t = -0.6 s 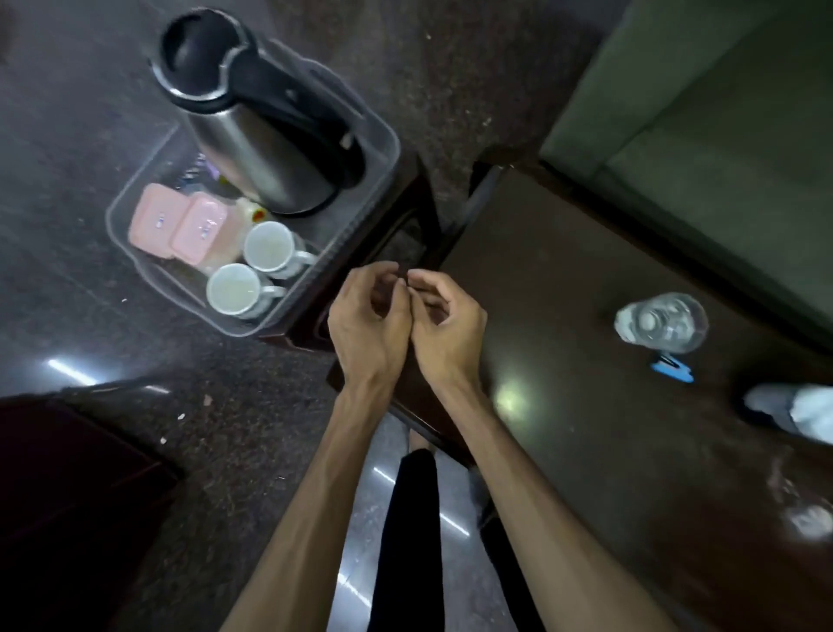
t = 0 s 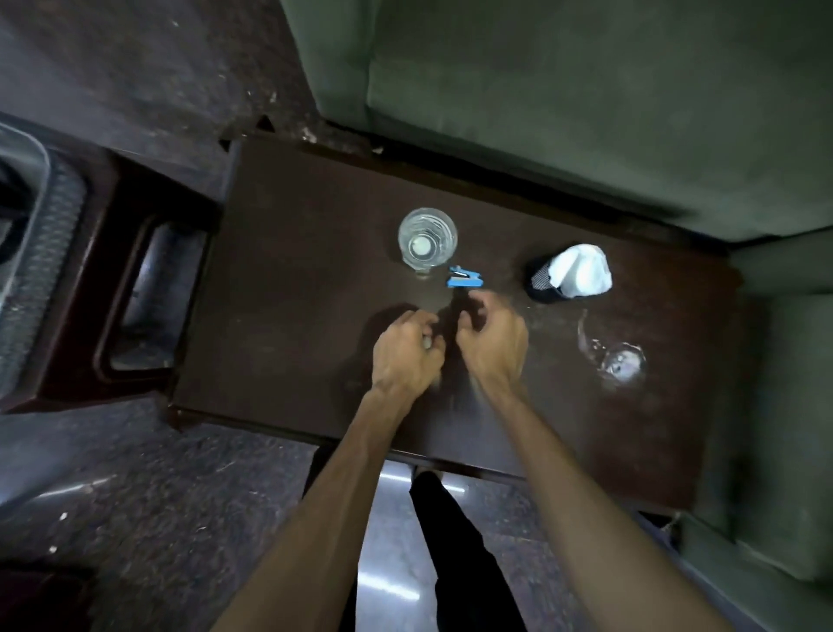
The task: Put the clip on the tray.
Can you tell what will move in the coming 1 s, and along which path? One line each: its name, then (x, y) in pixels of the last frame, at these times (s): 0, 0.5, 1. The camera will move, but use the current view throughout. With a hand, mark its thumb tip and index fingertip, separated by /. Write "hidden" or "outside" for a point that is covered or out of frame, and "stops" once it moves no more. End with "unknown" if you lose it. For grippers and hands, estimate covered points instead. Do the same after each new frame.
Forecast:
small blue clip: (465, 278) (433, 312) (198, 298)
left hand: (436, 339)/(437, 322) (413, 326)/(413, 310) (168, 306)/(170, 290)
right hand: (465, 318)/(470, 296) (425, 321)/(434, 307) (202, 318)/(191, 287)

